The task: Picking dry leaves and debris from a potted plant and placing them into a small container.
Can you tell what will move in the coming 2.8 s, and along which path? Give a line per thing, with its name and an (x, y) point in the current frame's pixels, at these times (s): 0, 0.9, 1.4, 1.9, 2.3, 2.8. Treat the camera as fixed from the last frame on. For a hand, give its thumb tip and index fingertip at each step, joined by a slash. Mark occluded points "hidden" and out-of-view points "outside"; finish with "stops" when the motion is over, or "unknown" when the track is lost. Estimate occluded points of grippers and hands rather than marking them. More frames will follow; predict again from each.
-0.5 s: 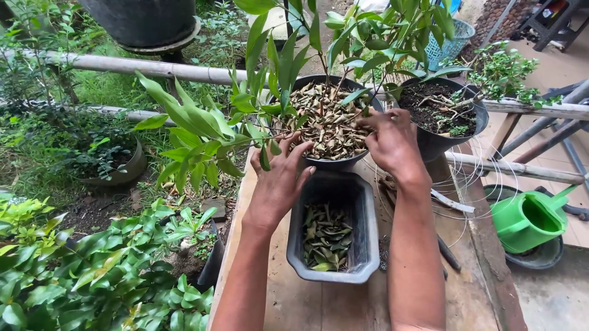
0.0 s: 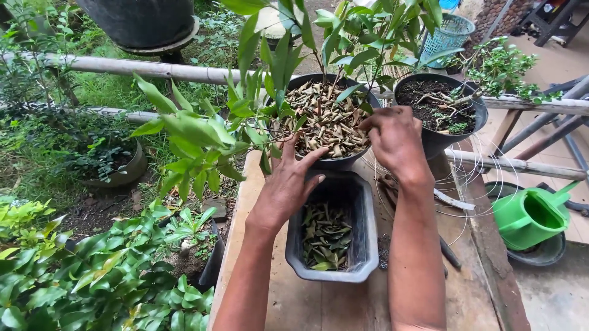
pinch of dry leaves: hidden (370, 98) (376, 114) (333, 217) hidden hidden
right hand: (376, 130)/(362, 132) (366, 113)/(368, 105) (374, 121)/(373, 119) (340, 224)/(339, 217) (369, 115)/(368, 108) (357, 113)/(360, 113)

